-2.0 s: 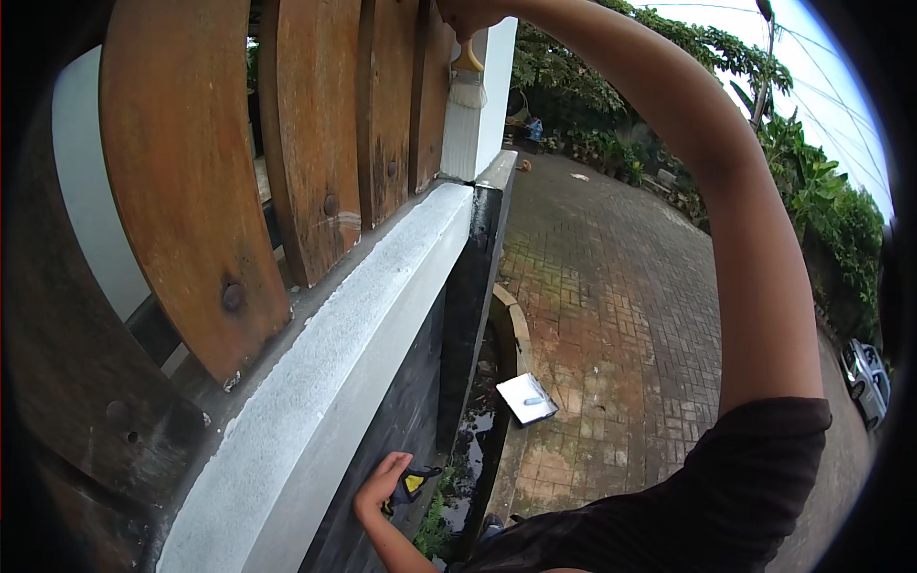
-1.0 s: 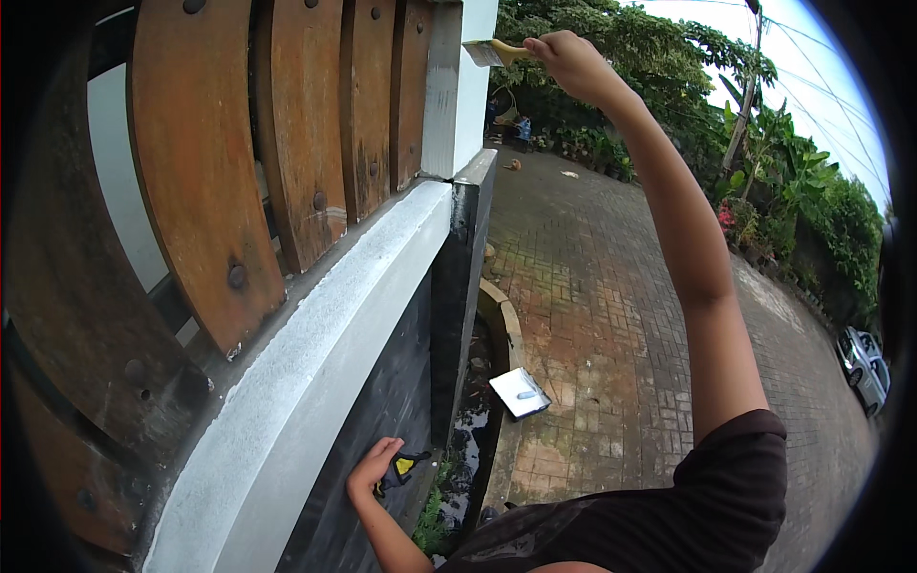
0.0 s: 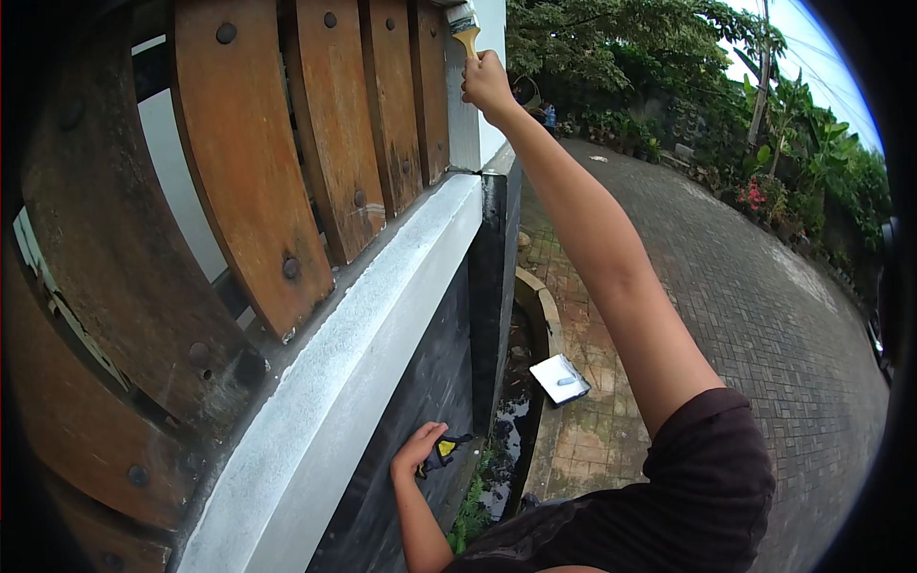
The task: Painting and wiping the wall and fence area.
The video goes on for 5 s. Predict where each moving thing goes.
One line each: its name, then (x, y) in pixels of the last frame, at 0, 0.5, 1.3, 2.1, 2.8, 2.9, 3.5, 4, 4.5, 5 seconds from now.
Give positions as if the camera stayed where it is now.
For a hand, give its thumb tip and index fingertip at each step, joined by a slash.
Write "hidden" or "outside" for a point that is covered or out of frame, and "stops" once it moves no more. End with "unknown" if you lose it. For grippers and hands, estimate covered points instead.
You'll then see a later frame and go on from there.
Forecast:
wooden-handled paintbrush: (467, 36) (460, 45) (478, 106) (471, 122) (448, 91) (462, 75) (455, 35) (458, 31) (450, 23) (457, 91)
right hand: (464, 58)/(468, 63) (456, 65)/(454, 75) (482, 123)/(482, 136) (472, 102)/(485, 94) (460, 97)/(463, 76) (463, 79)/(467, 58) (441, 25)/(444, 10) (426, 12)/(430, 10) (464, 49)/(465, 51) (467, 123)/(469, 125)

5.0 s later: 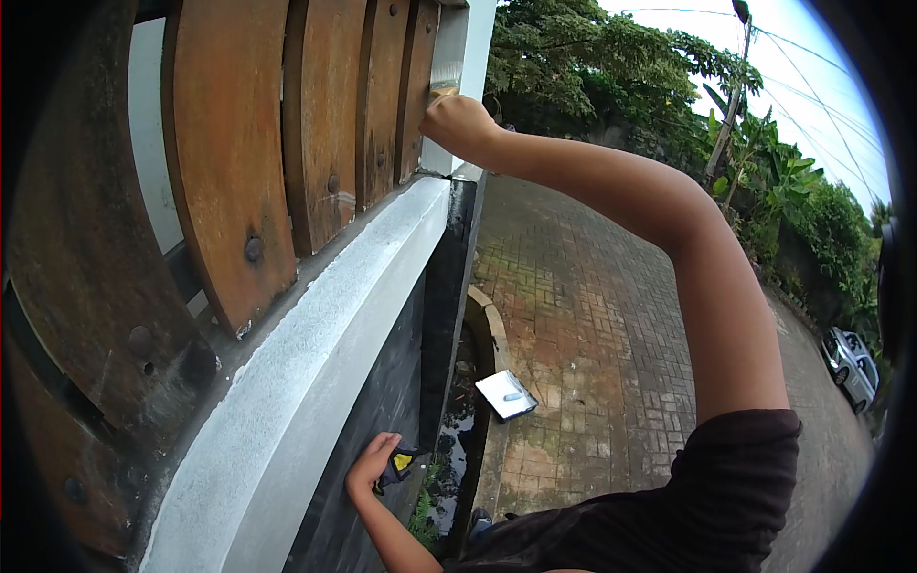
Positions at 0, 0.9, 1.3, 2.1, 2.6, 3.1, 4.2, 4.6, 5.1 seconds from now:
wooden-handled paintbrush: (444, 90) (437, 163) (436, 165) (437, 138) (437, 139) (434, 122) (455, 47) (456, 27) outside
right hand: (448, 124)/(450, 126) (454, 156)/(451, 155) (444, 149)/(442, 150) (438, 119)/(447, 105) (439, 126)/(449, 114) (431, 105)/(428, 94) (418, 23)/(415, 17) (415, 13)/(416, 9) (466, 13)/(475, 10)

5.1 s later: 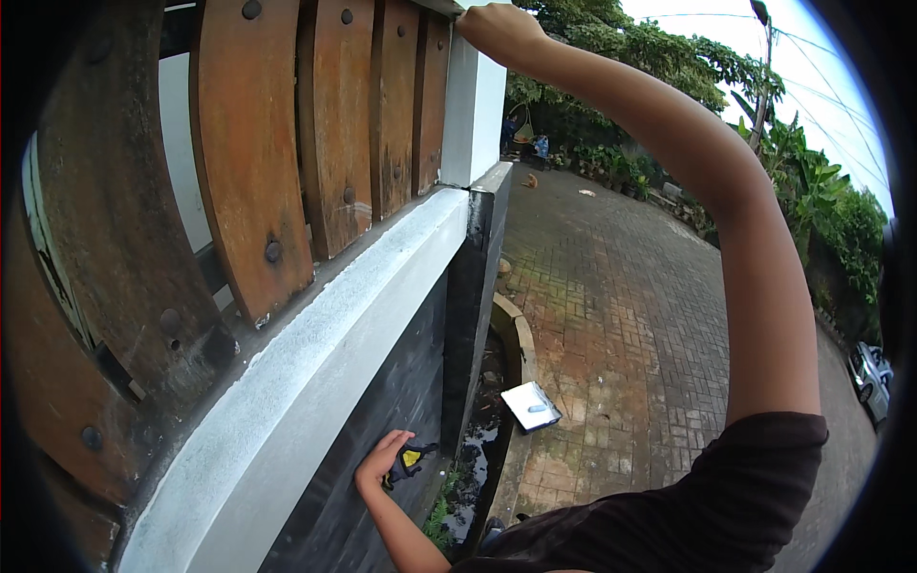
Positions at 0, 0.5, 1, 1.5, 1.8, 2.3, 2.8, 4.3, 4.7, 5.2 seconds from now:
wooden-handled paintbrush: (461, 17) (513, 113) (503, 121) (490, 382) (468, 426) (461, 434) (442, 451) (463, 429) (482, 406) (542, 167)
gray and yellow cloth: (408, 461) (395, 464) (375, 488) (467, 460) (505, 437) (514, 446) (555, 316) (489, 419) (490, 399) (505, 417)
left hand: (405, 434)/(415, 438) (387, 435)/(398, 445) (365, 457)/(382, 463) (454, 431)/(466, 429) (496, 442)/(504, 430) (491, 448)/(492, 435) (467, 468)/(473, 457) (485, 431)/(491, 437) (503, 403)/(498, 409) (513, 415)/(498, 416)
right hand: (470, 30)/(478, 26) (537, 130)/(531, 143) (510, 152)/(500, 153) (510, 416)/(499, 419) (509, 456)/(506, 460) (525, 412)/(521, 411) (545, 270)/(543, 255) (508, 410)/(514, 404) (508, 411)/(505, 415) (577, 170)/(575, 167)

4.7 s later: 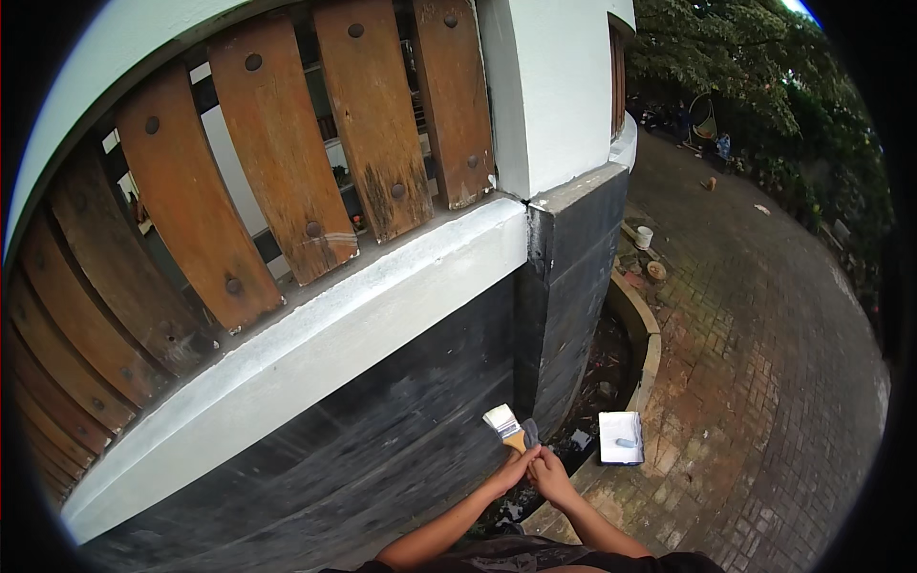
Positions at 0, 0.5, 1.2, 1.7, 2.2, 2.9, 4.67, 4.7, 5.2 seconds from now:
wooden-handled paintbrush: (514, 440) (601, 191) (516, 62) (515, 59) (503, 145) (517, 147) (481, 28) (478, 27) (472, 17)
gray and yellow cloth: (530, 435) (531, 461) (512, 467) (501, 469) (495, 472) (491, 473) (488, 475) stops
left hand: (536, 446)/(538, 447) (532, 466)/(530, 456) (516, 472)/(519, 462) (505, 472)/(511, 467) (499, 475)/(504, 470) (495, 475)/(499, 471) (493, 476)/(495, 472) stops
right hand: (532, 458)/(529, 460) (651, 203)/(655, 196) (524, 14)/(543, 11) (505, 2)/(523, 9) (489, 105)/(509, 108) (505, 113)/(523, 117) (443, 8)/outside (443, 7)/outside outside

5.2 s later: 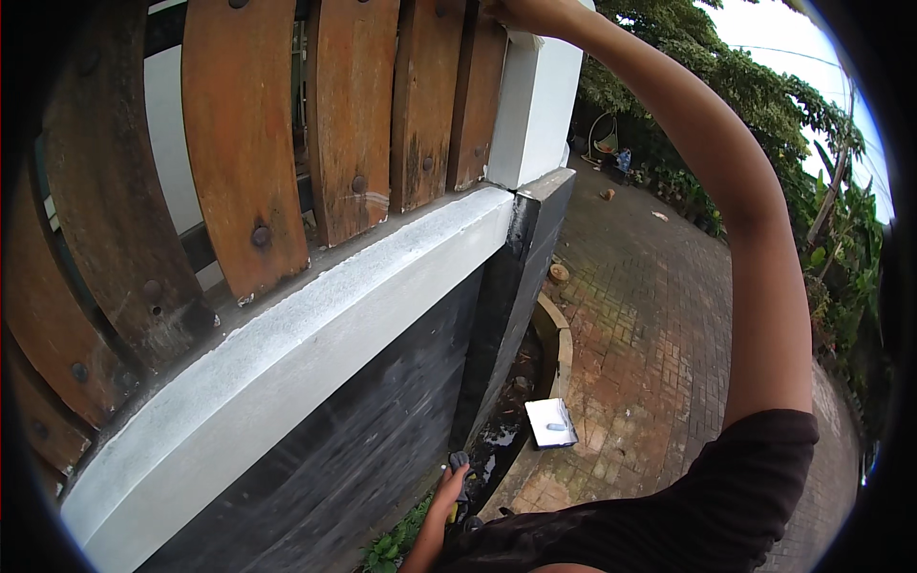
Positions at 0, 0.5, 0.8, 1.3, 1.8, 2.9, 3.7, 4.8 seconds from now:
wooden-handled paintbrush: (516, 32) (557, 45) (543, 291) (476, 445) (407, 501) (360, 319) (538, 63) (532, 33)
gray and yellow cloth: (458, 464) (445, 471) (432, 489) (413, 520) (402, 553) (366, 535) (382, 464) (390, 463)
left hand: (466, 463)/(461, 461) (461, 471)/(452, 471) (444, 481)/(430, 486) (418, 496)/(410, 501) (400, 533)/(398, 540) (345, 518)/(350, 516) (402, 465)/(405, 440) (402, 471)/(403, 442)
right hand: (490, 7)/(500, 2) (579, 49)/(582, 46) (580, 307)/(573, 308) (517, 403)/(509, 411) (434, 491)/(429, 487) (395, 374)/(393, 352) (532, 79)/(532, 97) (518, 43)/(510, 60)

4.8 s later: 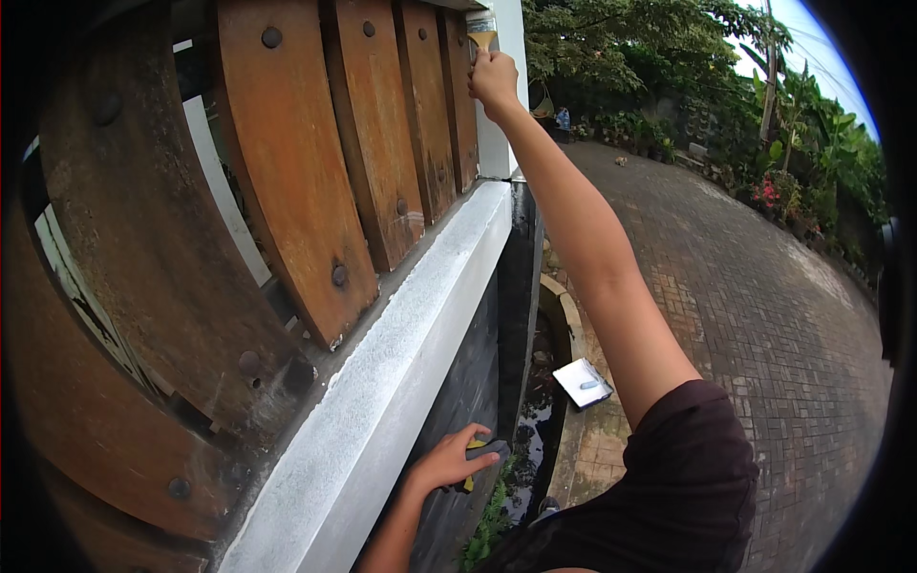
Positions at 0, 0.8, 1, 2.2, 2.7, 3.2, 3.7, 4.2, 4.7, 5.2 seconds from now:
wooden-handled paintbrush: (483, 37) (451, 33) (432, 31) (359, 19) (288, 17) (375, 40) (580, 396) (620, 422) (617, 370) (628, 321)
gray and yellow cloth: (481, 456) (471, 464) (469, 466) (465, 465) (461, 466) (464, 473) (481, 473) (539, 436) (600, 386) (592, 351)
left hand: (496, 457)/(484, 433) (490, 458)/(481, 434) (483, 460)/(476, 437) (488, 454)/(479, 434) (491, 450)/(481, 430) (492, 459)/(482, 435) (489, 462)/(484, 455) (542, 420)/(539, 428) (617, 379)/(616, 387) (596, 336)/(585, 344)
right hand: (473, 49)/(469, 66) (446, 46)/(444, 63) (429, 48)/(427, 63) (352, 51)/(356, 74) (282, 60)/(297, 89) (388, 81)/(398, 102) (587, 415)/(582, 427) (622, 432)/(616, 437) (616, 380)/(609, 383) (631, 333)/(628, 337)

